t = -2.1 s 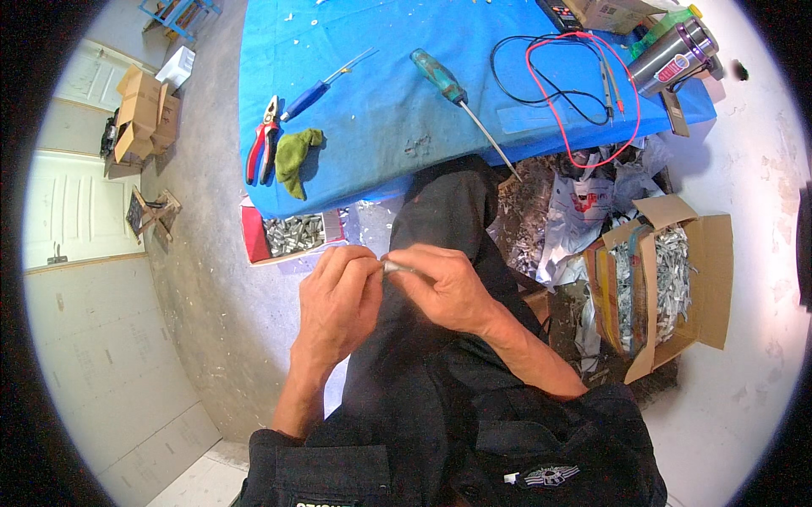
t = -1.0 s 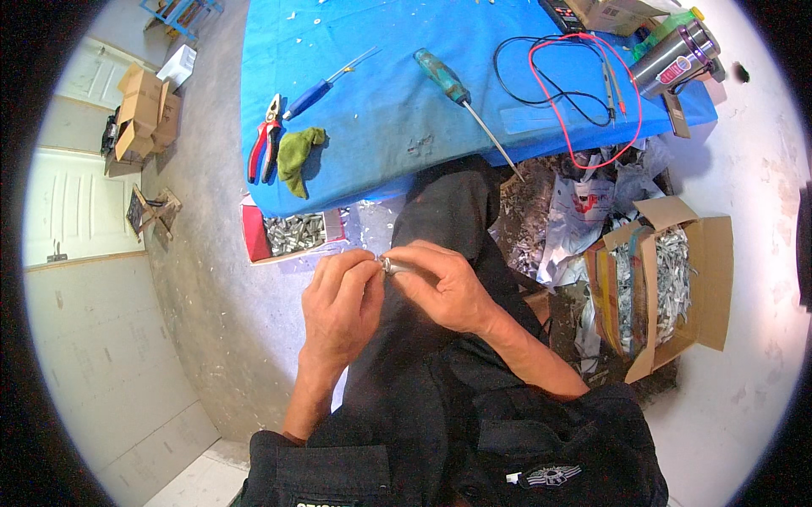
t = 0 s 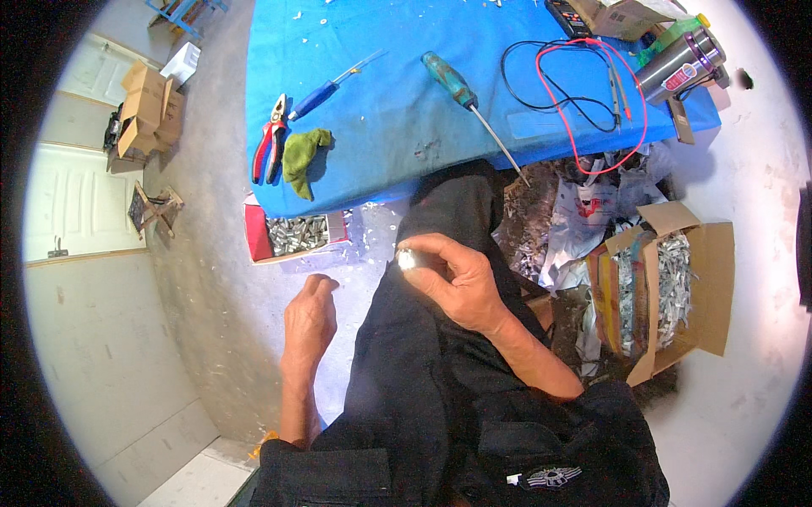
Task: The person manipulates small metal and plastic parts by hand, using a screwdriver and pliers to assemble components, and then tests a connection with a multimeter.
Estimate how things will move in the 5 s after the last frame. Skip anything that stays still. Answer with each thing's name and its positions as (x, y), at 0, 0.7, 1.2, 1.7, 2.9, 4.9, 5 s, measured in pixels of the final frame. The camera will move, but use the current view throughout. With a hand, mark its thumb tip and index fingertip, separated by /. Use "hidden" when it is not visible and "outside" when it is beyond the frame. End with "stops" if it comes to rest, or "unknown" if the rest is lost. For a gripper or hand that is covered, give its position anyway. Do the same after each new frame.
small silver metal cylinder: (409, 259) (401, 268) (401, 267) (402, 273) (445, 150) (454, 99) (452, 98)
red-handled pliers: (272, 136) (272, 136) (272, 136) (272, 136) (272, 136) (410, 120) (408, 120)
left hand: (328, 294)/(331, 290) (381, 268)/(384, 248) (394, 284)/(394, 259) (394, 280)/(392, 265) (276, 174)/(263, 164) (397, 143)/(395, 118) (401, 148)/(396, 117)
right hand: (408, 277)/(405, 249) (403, 284)/(399, 256) (408, 280)/(399, 256) (407, 288)/(399, 263) (449, 176)/(452, 154) (457, 126)/(466, 107) (456, 126)/(466, 106)

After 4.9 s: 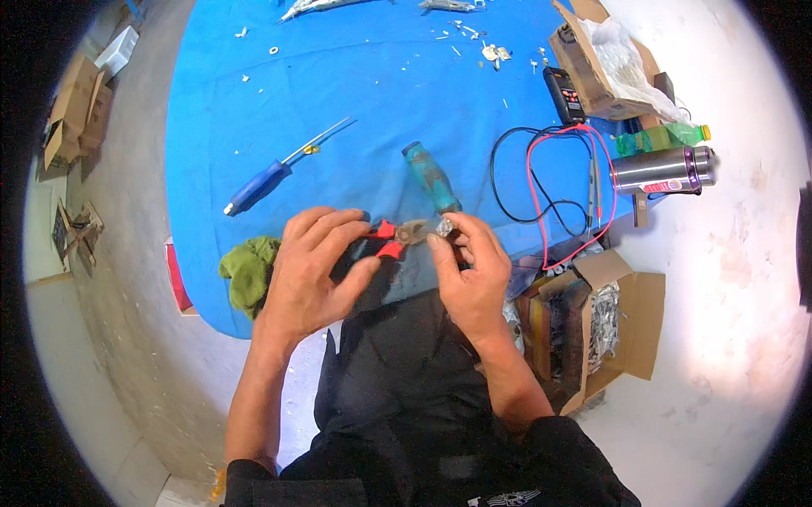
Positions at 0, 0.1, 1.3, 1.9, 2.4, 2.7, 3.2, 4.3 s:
gray multimeter probe with red lead: (598, 190) (598, 190) (598, 190) (598, 190) (594, 186) (593, 180) (586, 185) (538, 237)
gray multimeter probe with black lead: (591, 194) (591, 194) (591, 194) (591, 194) (587, 185) (587, 179) (581, 184) (375, 160)
left hand: (363, 260)/(362, 230) (369, 266)/(365, 230) (372, 274)/(362, 257) (340, 307)/(329, 293) (370, 328)/(366, 319) (403, 334)/(403, 324) (415, 339)/(410, 329) (380, 131)/(384, 149)
right hand: (433, 241)/(446, 217) (433, 240)/(447, 217) (434, 242)/(455, 221) (589, 217)/(593, 212) (585, 204)/(591, 203) (580, 194)/(591, 198) (573, 191)/(573, 198) (512, 248)/(500, 252)

